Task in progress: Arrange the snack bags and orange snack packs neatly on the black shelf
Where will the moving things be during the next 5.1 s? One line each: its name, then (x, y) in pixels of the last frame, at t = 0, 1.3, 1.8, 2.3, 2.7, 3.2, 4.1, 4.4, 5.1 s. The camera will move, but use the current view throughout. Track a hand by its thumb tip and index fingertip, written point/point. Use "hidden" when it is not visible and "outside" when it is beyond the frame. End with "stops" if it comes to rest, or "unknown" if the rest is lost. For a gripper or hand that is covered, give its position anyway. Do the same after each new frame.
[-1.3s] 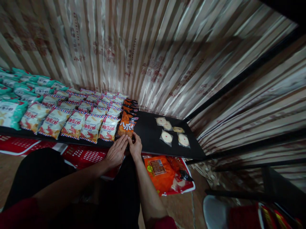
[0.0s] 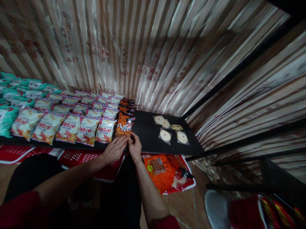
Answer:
left hand: (123, 149)/(129, 141) (124, 146)/(131, 140) (124, 146)/(131, 140) (124, 146)/(131, 139) (124, 148)/(130, 140) (124, 147)/(130, 140) (124, 146)/(131, 140) (125, 147)/(130, 140) (120, 160)/(125, 151)
right hand: (131, 139)/(131, 133) (132, 114)/(132, 112) unknown

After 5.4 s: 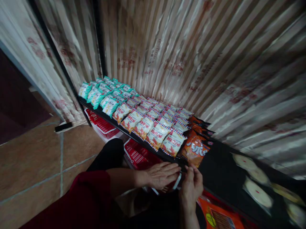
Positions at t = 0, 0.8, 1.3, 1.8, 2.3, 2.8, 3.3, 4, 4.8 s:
left hand: (171, 184)/(177, 176) (133, 135)/(138, 126) (124, 128)/(131, 120) (116, 121)/(121, 113) (106, 115)/(112, 108) (105, 119)/(111, 112) (105, 120)/(110, 111) (104, 120)/(109, 111) (103, 122)/(107, 113)
right hand: (190, 168)/(190, 165) (149, 168)/(152, 162) (131, 139)/(137, 134) (122, 125)/(128, 121) (111, 120)/(118, 116) (108, 121)/(115, 118) (107, 119)/(114, 117) (108, 116)/(112, 112) (108, 117)/(111, 114)

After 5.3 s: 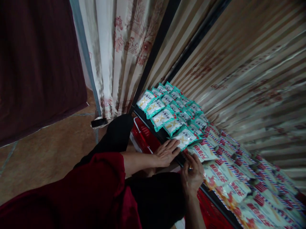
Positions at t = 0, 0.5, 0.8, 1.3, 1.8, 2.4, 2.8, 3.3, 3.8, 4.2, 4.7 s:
left hand: (171, 159)/(180, 149) (175, 157)/(180, 149) (174, 156)/(180, 147) (173, 155)/(178, 147) (174, 156)/(178, 147) (183, 169)/(189, 159) (198, 186)/(200, 173) (197, 190)/(200, 174) (206, 195)/(212, 182) (197, 183)/(203, 169) (190, 172)/(196, 163)
right hand: (187, 161)/(186, 154) (185, 159)/(185, 153) (184, 159)/(184, 153) (177, 157)/(177, 151) (177, 160)/(177, 152) (194, 181)/(193, 172) (211, 204)/(211, 192) (217, 215)/(219, 201) (208, 201)/(214, 188) (202, 193)/(209, 183) (197, 188)/(209, 180)

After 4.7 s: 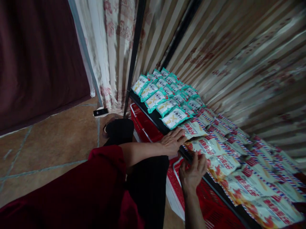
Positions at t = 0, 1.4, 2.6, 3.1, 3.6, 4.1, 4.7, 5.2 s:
left hand: (179, 146)/(186, 138) (193, 169)/(204, 164) (192, 165)/(204, 161) (192, 165)/(205, 162) (204, 179)/(217, 174) (224, 191)/(238, 187) (239, 214)/(264, 223) (238, 202)/(256, 206)
right hand: (185, 160)/(196, 152) (211, 199)/(224, 186) (214, 163)/(218, 152) (216, 167)/(221, 158) (223, 190)/(224, 176) (252, 226)/(254, 208) outside outside

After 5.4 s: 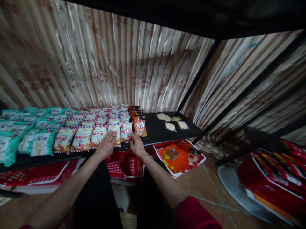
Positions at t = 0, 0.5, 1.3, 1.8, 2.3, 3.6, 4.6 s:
left hand: (112, 143)/(117, 137) (116, 146)/(121, 141) (141, 146)/(146, 140) (141, 142)/(146, 135) (142, 140)/(146, 132) (145, 138)/(145, 130) (145, 141)/(145, 131)
right hand: (132, 142)/(131, 133) (133, 142)/(130, 132) (151, 138)/(150, 129) (146, 135)/(144, 127) (149, 127)/(148, 125) (146, 124)/(143, 123) (145, 128)/(144, 125)

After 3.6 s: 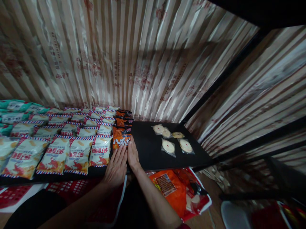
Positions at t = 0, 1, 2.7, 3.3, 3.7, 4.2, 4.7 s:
flat orange and black snack pack: (191, 183) (191, 183) (189, 184) (183, 181) (184, 188) (175, 201) (179, 210)
large orange snack pouch with clear window: (167, 190) (167, 190) (184, 215) (186, 217) (194, 228) outside outside
left hand: (125, 164)/(128, 152) (123, 168)/(126, 154) (167, 202)/(169, 191) (162, 207)/(165, 205) unknown
right hand: (131, 142)/(130, 136) (128, 148)/(130, 140) (190, 197)/(194, 184) (193, 198)/(187, 182) (189, 205)/(186, 189) outside/(167, 208) (194, 222)/(189, 207)

